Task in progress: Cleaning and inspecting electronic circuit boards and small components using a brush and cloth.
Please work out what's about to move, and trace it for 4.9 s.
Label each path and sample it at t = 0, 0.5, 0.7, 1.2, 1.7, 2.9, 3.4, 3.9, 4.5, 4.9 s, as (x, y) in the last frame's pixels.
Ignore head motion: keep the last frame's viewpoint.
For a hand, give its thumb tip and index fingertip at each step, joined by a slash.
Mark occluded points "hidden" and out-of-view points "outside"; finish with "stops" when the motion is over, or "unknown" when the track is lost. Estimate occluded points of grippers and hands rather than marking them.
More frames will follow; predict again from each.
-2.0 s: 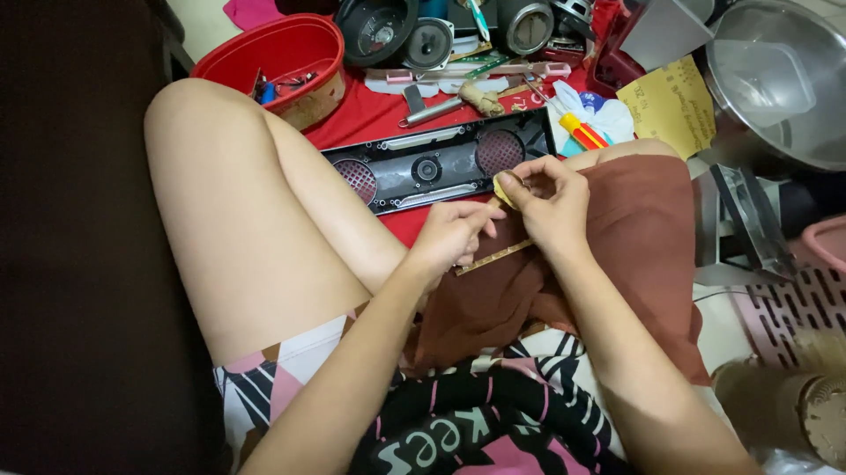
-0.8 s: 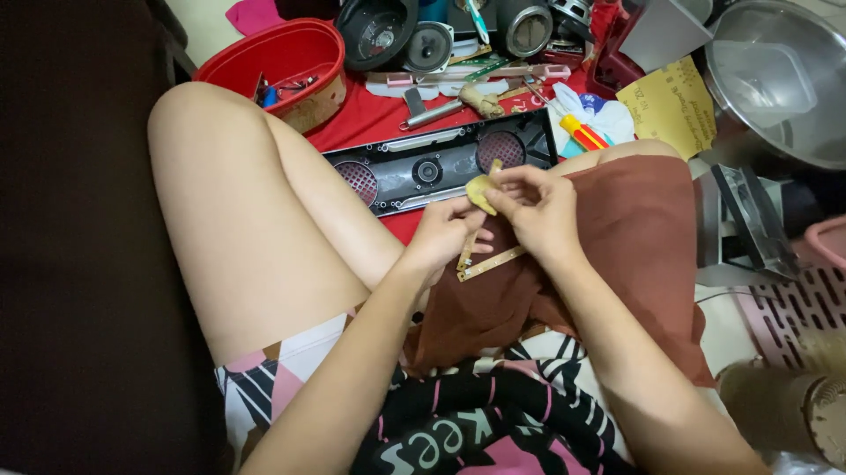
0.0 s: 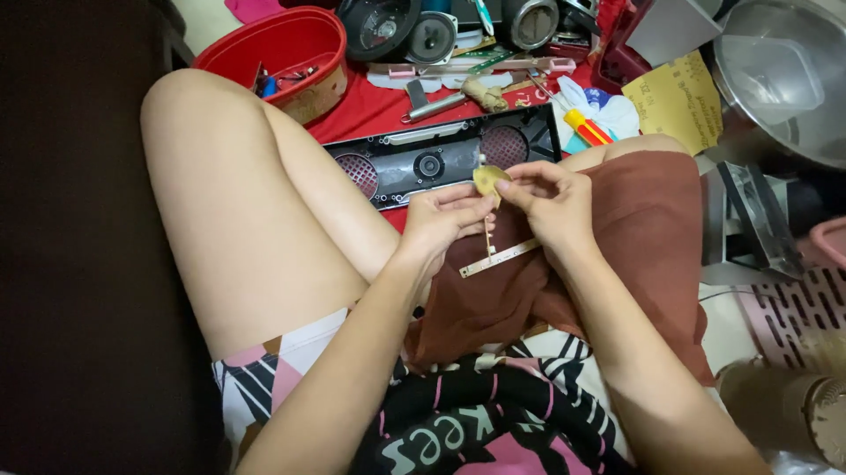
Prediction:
narrow tan circuit board strip: (485, 205) (484, 205) (485, 203) (476, 196) (476, 195) (460, 183) (468, 184) (465, 182) (472, 192) (455, 180)
small yellow cleaning pad: (490, 179) (487, 180) (487, 181) (485, 181) (485, 179) (486, 189) (497, 202) (492, 201) (494, 207) (486, 219)
left hand: (494, 199)/(479, 188) (499, 200)/(482, 186) (499, 201)/(481, 185) (488, 191)/(469, 181) (488, 190)/(468, 179) (474, 178)/(453, 172) (487, 190)/(466, 180) (478, 182)/(462, 178) (478, 182)/(466, 186) (457, 170)/(452, 177)
right hand: (498, 187)/(508, 173) (493, 189)/(500, 174) (491, 189)/(497, 173) (490, 193)/(495, 179) (491, 189)/(497, 176) (488, 202)/(493, 190) (486, 195)/(499, 185) (486, 197)/(497, 187) (480, 203)/(492, 187) (479, 214)/(490, 202)

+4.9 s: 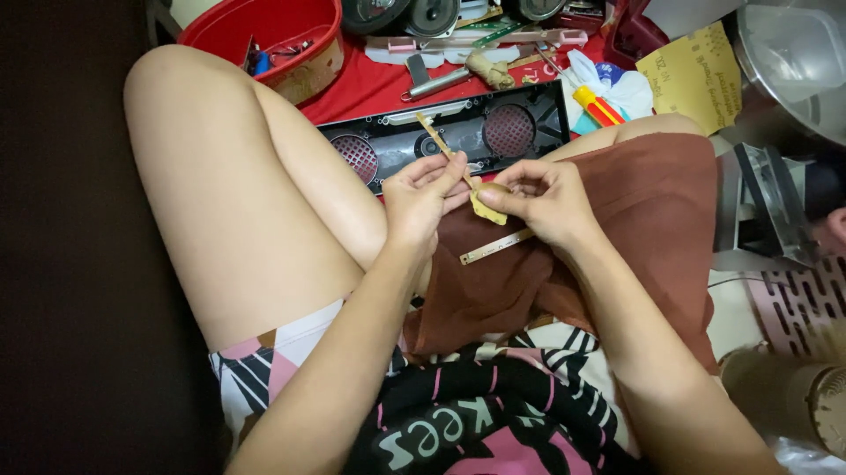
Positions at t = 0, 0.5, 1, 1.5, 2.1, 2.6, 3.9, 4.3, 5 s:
narrow tan circuit board strip: (457, 164) (455, 169) (464, 173) (449, 164) (444, 164) (442, 162) (446, 155) (451, 144) (448, 157)
small yellow cleaning pad: (489, 205) (491, 202) (487, 205) (486, 207) (484, 215) (488, 197) (490, 193) (492, 179) (492, 188)
left hand: (460, 153)/(454, 160) (458, 156)/(452, 163) (468, 164)/(461, 165) (450, 152)/(444, 154) (445, 153)/(441, 157) (431, 147)/(438, 156) (460, 155)/(456, 153) (463, 149)/(468, 148) (454, 148)/(454, 154)
right hand: (481, 200)/(493, 188) (479, 199)/(493, 187) (476, 203)/(489, 190) (478, 204)/(489, 191) (479, 215)/(487, 197) (491, 189)/(494, 174) (494, 183)/(500, 177) (491, 176)/(502, 171) (486, 177)/(502, 168)

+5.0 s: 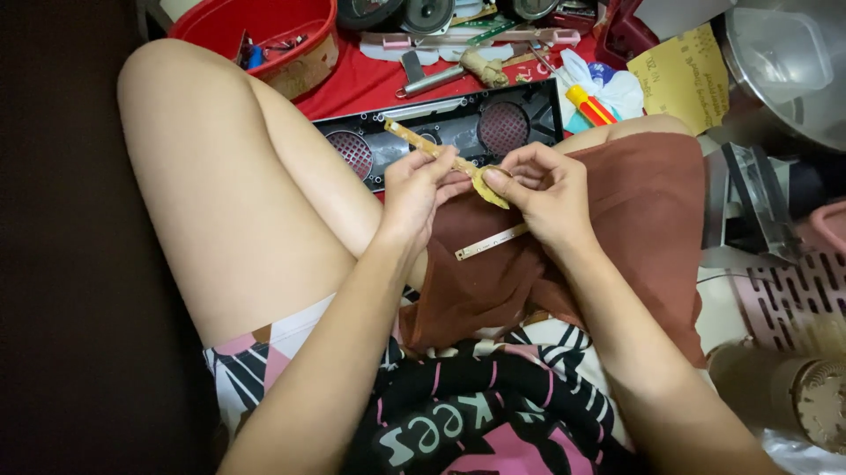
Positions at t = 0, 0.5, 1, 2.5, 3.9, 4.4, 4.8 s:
narrow tan circuit board strip: (446, 156) (457, 157) (469, 148) (482, 186) stops
small yellow cleaning pad: (490, 187) (478, 206) (477, 203) (504, 167) (505, 168) (503, 167) (486, 178)
left hand: (452, 146)/(452, 153) (467, 156)/(487, 170) (461, 159)/(485, 176) (483, 167)/(487, 219) (478, 180)/(485, 220) (476, 182)/(488, 211) (457, 157)/(489, 205)
right hand: (485, 176)/(500, 167) (478, 201)/(484, 191) (477, 191)/(481, 185) (507, 152)/(516, 156) (512, 154)/(520, 153) (509, 157)/(517, 157) (486, 165)/(494, 162)

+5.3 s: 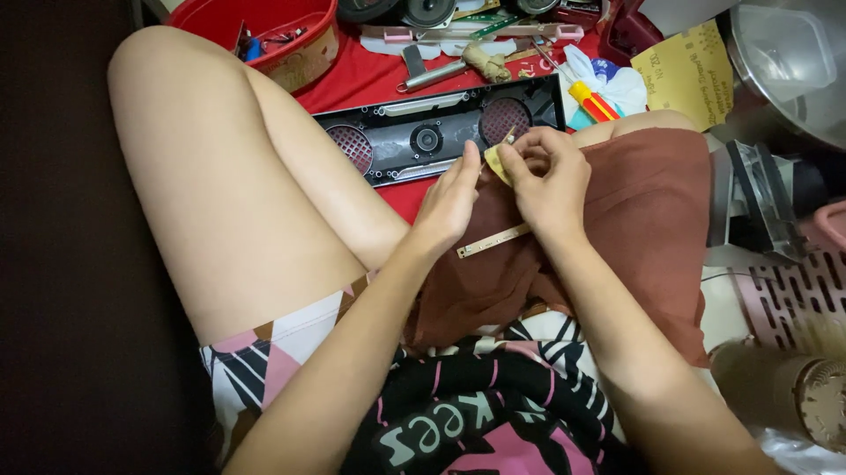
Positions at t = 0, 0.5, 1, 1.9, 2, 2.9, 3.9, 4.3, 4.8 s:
narrow tan circuit board strip: (481, 173) (486, 174) (483, 173) (487, 173) (488, 174) (490, 177) (493, 184) (505, 179) (501, 174)
small yellow cleaning pad: (500, 162) (506, 159) (499, 159) (506, 153) (506, 154) (507, 153) (532, 142) (540, 141) (521, 142)
left hand: (470, 145)/(479, 166) (474, 149)/(497, 193) (468, 167)/(484, 179) (476, 168)/(488, 183) (480, 166)/(490, 182) (489, 177)/(497, 183) (489, 185)/(495, 189) (492, 188)/(498, 187) (498, 175)/(511, 196)
right hand: (505, 148)/(510, 147) (510, 151)/(518, 151) (501, 146)/(509, 143) (511, 148)/(518, 144) (511, 147)/(518, 143) (514, 146)/(521, 144) (544, 127)/(548, 135) (560, 123)/(561, 131) (530, 132)/(540, 131)

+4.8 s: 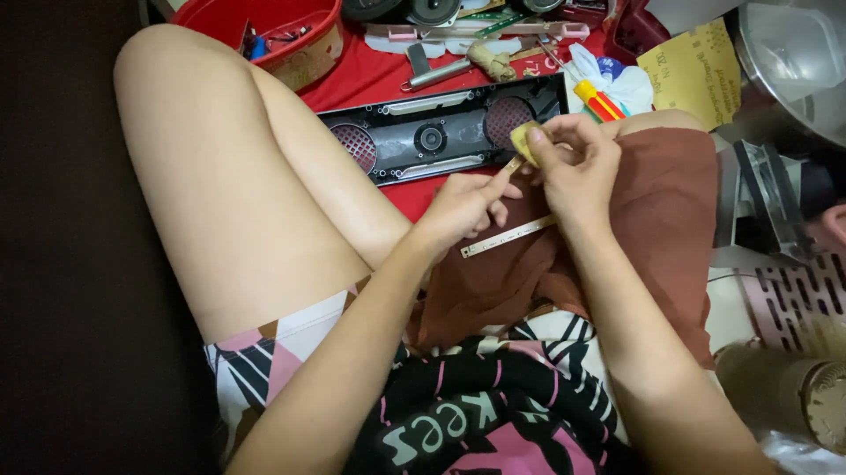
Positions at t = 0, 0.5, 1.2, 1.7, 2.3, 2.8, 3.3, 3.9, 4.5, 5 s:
narrow tan circuit board strip: (505, 173) (465, 159) (486, 167) (488, 168) (488, 171) (492, 174) (496, 176) (501, 173) (485, 172) (486, 175)
small yellow cleaning pad: (525, 141) (466, 185) (487, 173) (511, 144) (517, 142) (520, 140) (521, 142) (521, 143) (508, 157) (505, 157)
left hand: (502, 174)/(515, 195) (442, 135)/(474, 178) (462, 145)/(486, 197) (474, 150)/(498, 192) (473, 154)/(499, 193) (484, 165)/(499, 195) (492, 175)/(503, 201) (496, 176)/(505, 199) (466, 157)/(494, 192) (466, 157)/(495, 195)
right hand: (534, 130)/(544, 130) (471, 178)/(470, 171) (496, 160)/(494, 158) (524, 137)/(524, 132) (533, 132)/(533, 128) (533, 129)/(537, 127) (536, 131)/(539, 129) (533, 132)/(542, 132) (491, 156)/(502, 151) (511, 143)/(518, 142)

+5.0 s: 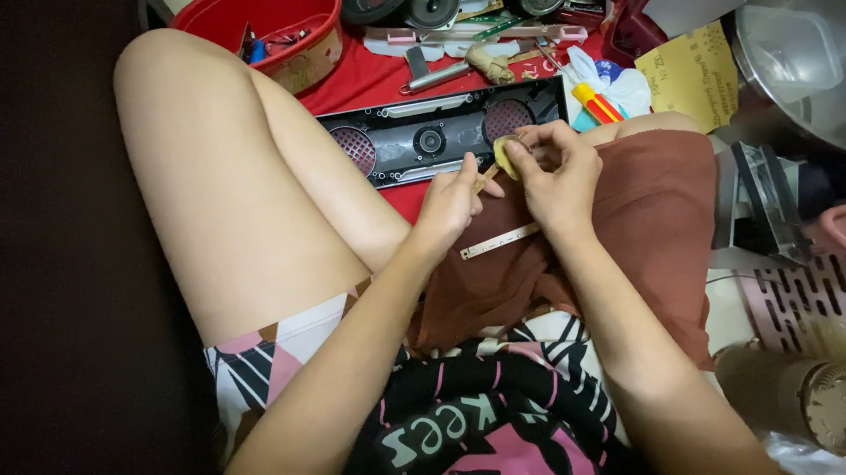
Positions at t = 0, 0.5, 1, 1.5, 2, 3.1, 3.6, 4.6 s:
small yellow cleaning pad: (505, 157) (499, 160) (521, 145) (543, 136) (492, 170) (504, 159) (510, 155) (496, 166)
left hand: (466, 157)/(495, 195) (477, 161)/(499, 194) (484, 167)/(502, 198) (470, 166)/(485, 177) (469, 172)/(486, 185) (475, 173)/(493, 185) (478, 167)/(496, 187) (479, 166)/(496, 185)
right hand: (511, 144)/(518, 142) (503, 149)/(515, 144) (529, 130)/(539, 132) (554, 121)/(563, 123) (493, 158)/(507, 150) (507, 144)/(516, 138) (518, 145)/(525, 140) (499, 153)/(510, 147)

